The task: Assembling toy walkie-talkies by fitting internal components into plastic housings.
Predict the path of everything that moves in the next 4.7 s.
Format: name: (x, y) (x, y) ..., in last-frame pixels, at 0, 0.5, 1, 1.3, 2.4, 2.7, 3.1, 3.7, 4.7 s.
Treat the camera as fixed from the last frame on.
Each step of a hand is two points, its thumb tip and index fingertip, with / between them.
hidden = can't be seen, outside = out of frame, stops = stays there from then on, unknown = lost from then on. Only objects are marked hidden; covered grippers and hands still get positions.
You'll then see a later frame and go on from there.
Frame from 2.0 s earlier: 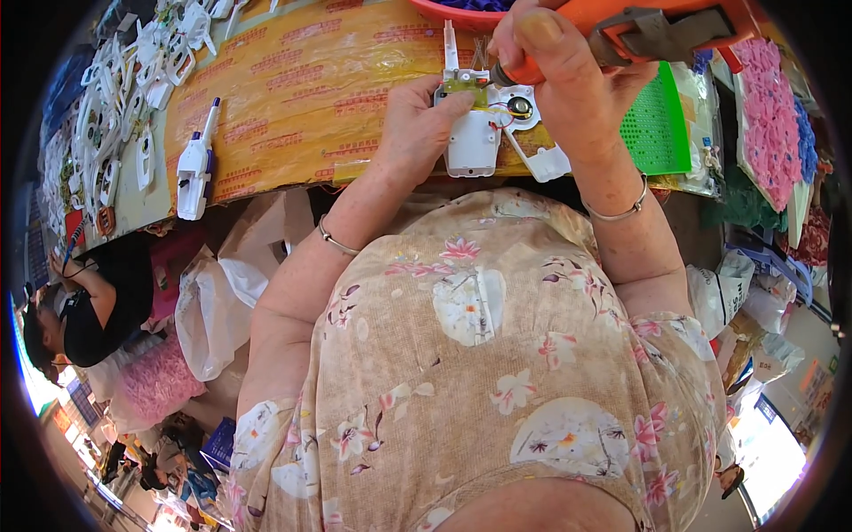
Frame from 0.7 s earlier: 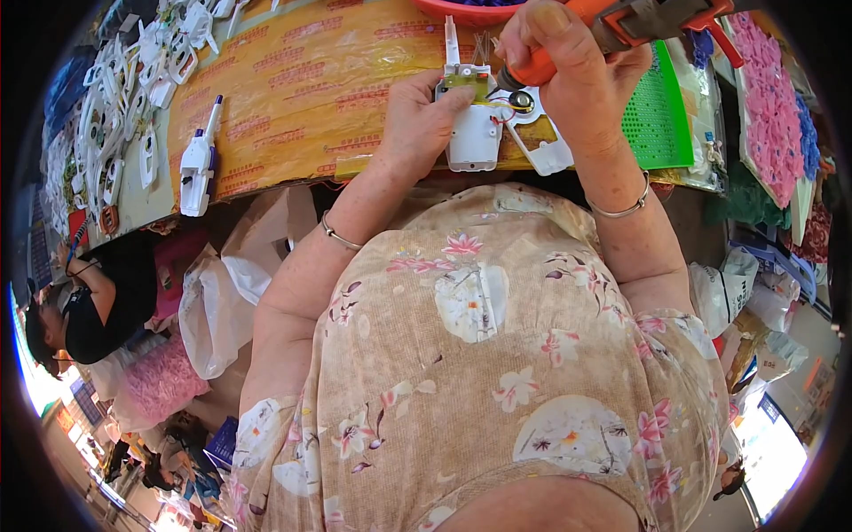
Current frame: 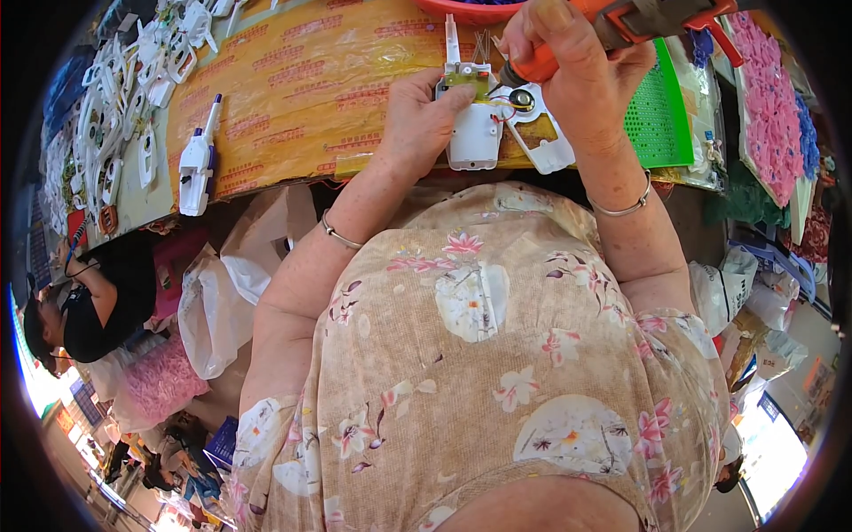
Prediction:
white walkie-talkie housing half with circuit board: (473, 120) (473, 120) (471, 122) (472, 119) (466, 124) (468, 130) (469, 140) (470, 143) (460, 140)
orange electric screwdriver: (615, 16) (610, 14) (596, 21) (613, 13) outside outside stops
left hand: (471, 89)/(484, 83) (474, 88)/(486, 81) (472, 90)/(482, 85) (470, 92)/(484, 80) (461, 84)/(462, 75) (457, 88)/(457, 81) (460, 95)/(466, 84) (461, 99)/(461, 93) (456, 103)/(465, 94)
right hand: outside outside (497, 14)/(532, 9) outside (466, 28)/(463, 16) (463, 35)/(465, 26) (467, 45)/(467, 35) (471, 48)/(471, 38) (469, 53)/(461, 42)

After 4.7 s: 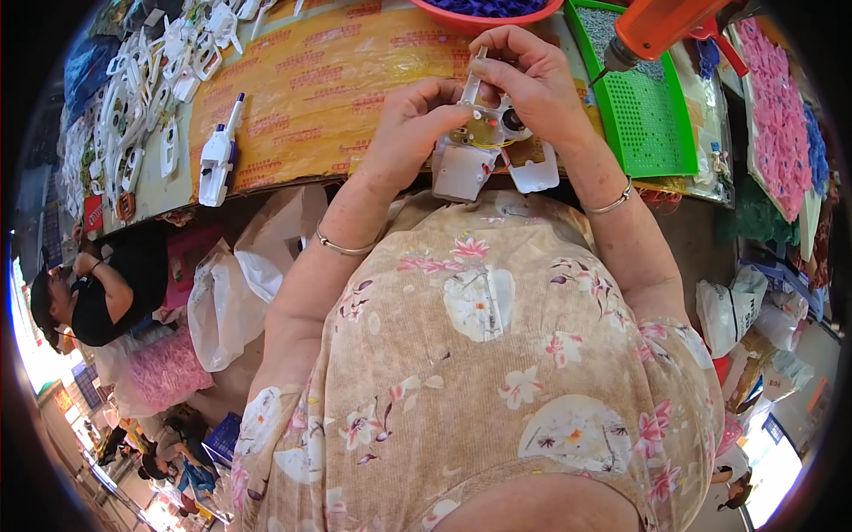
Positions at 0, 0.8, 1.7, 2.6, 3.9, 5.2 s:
white walkie-talkie housing half with circuit board: (469, 146) (440, 137) (470, 154) (474, 157) (479, 169) (477, 172)
left hand: (466, 112)/(475, 103) (439, 117)/(458, 102) (464, 124)/(487, 92) (468, 127)/(485, 92) (467, 94)/(487, 102) (462, 96)/(484, 109)
right hand: (478, 64)/(471, 53) (557, 72)/(555, 67) (472, 66)/(464, 54) (477, 70)/(468, 60) (477, 83)/(467, 71) (471, 80)/(463, 73)

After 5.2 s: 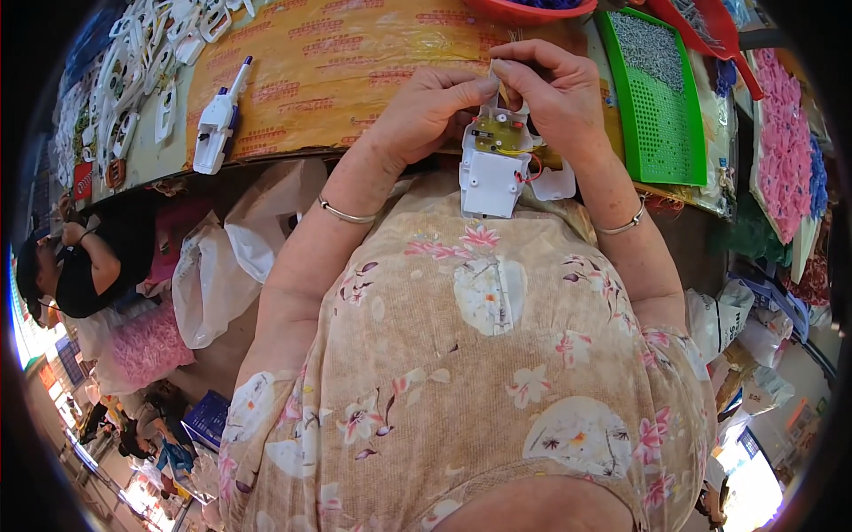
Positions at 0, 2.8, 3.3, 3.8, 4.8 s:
white walkie-talkie housing half with circuit board: (494, 158) (486, 158) (485, 153) (469, 151) (473, 151)
orange electric screwdriver: hidden hidden (737, 40) (740, 95) (728, 94)
left hand: (487, 80)/(507, 95) (478, 86)/(491, 103) (475, 88)/(484, 106) (455, 83)/(467, 102) (455, 83)/(466, 102)

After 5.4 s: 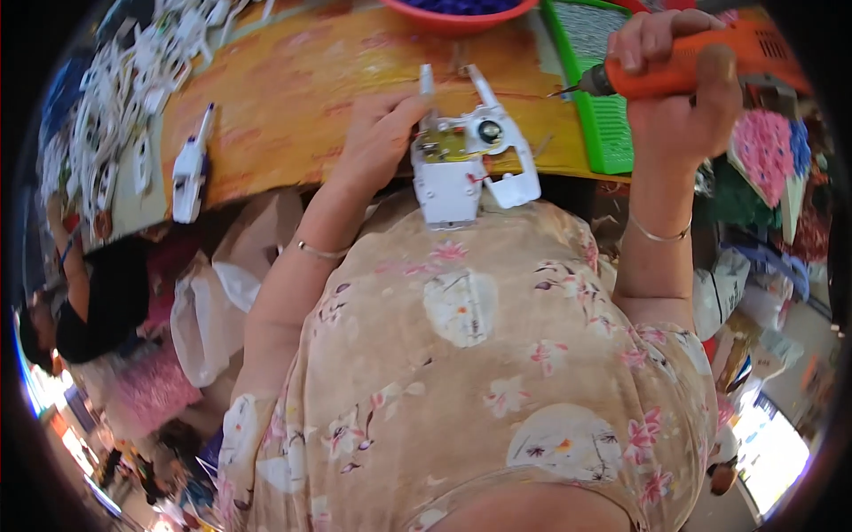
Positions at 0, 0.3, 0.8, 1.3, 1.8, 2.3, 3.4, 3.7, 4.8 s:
orange electric screwdriver: (699, 63) (602, 19) (574, 14) (569, 22) (566, 41) (578, 16) (604, 3) stops
left hand: (424, 103)/(428, 125) (432, 103)/(438, 123) (438, 105)/(441, 125) (440, 104)/(444, 123) (444, 98)/(453, 113) (443, 135)/(455, 130) (440, 130)/(452, 110) (440, 128)/(452, 113) (440, 115)/(452, 104)
right hand: (732, 46)/(683, 19) (530, 16)/outside (459, 18)/outside (444, 41)/(482, 8) (428, 68)/(460, 33) (690, 32)/outside (451, 112)/(433, 105) (452, 113)/(444, 104) (473, 109)/(466, 97)

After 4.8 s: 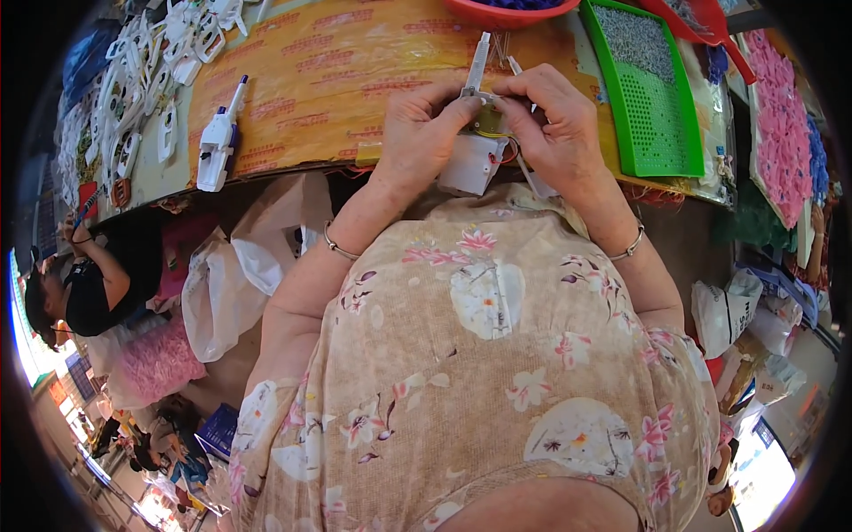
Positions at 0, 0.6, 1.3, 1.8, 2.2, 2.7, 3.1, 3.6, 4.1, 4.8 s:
white walkie-talkie housing half with circuit board: (475, 144) (456, 136) (465, 116) (477, 110) (456, 94) (458, 90) (463, 91) (471, 88) (487, 99) (512, 111)
white walkie-talkie housing half with speaker: (534, 157) (523, 138) (545, 100) (533, 93) (501, 98) (495, 94) (494, 94) (509, 94) (528, 99) (560, 101)
left hand: (477, 104)/(488, 94) (448, 89)/(461, 87) (457, 96)/(459, 72) (482, 98)/(476, 71) (490, 99)/(475, 70) (478, 92)/(473, 67) (479, 101)/(479, 69) (482, 109)/(484, 65) (497, 124)/(495, 66) outside
right hand: (509, 101)/(503, 89) (544, 142)/(553, 117) (538, 128)/(549, 111) (518, 120)/(539, 61) (482, 137)/(507, 71) (476, 133)/(504, 67) (482, 134)/(511, 61) (492, 135)/(524, 62) (502, 144)/(541, 72) (525, 138)/(557, 81)

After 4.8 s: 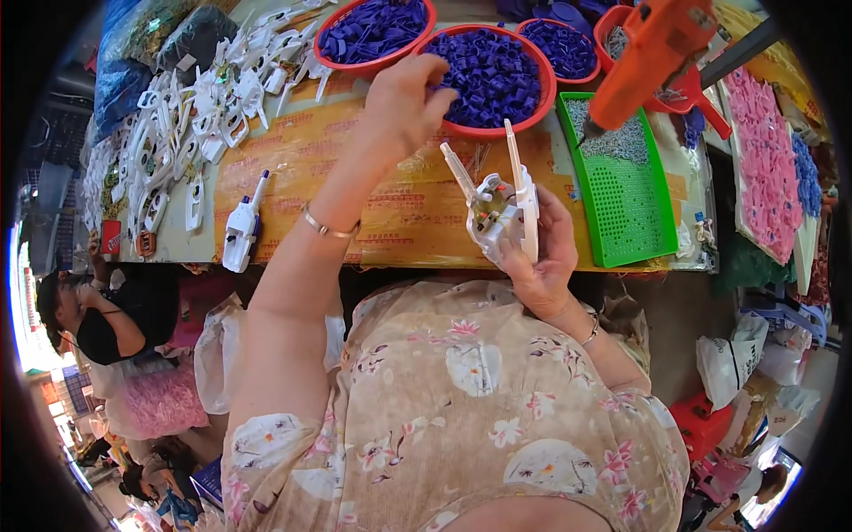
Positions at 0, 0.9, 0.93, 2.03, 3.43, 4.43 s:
small purple plastic button: hidden (420, 125) (416, 132) (478, 187) (480, 194) (475, 194)
left hand: (453, 93)/(445, 77) (416, 113)/(432, 100) (412, 115)/(428, 100) (463, 174)/(479, 164) (474, 185)/(486, 175) (471, 187)/(487, 172)
right hand: (503, 243)/(533, 186) (516, 232)/(541, 175) (516, 232)/(541, 175) (505, 241)/(531, 183) (500, 239)/(528, 184) (499, 234)/(525, 182)

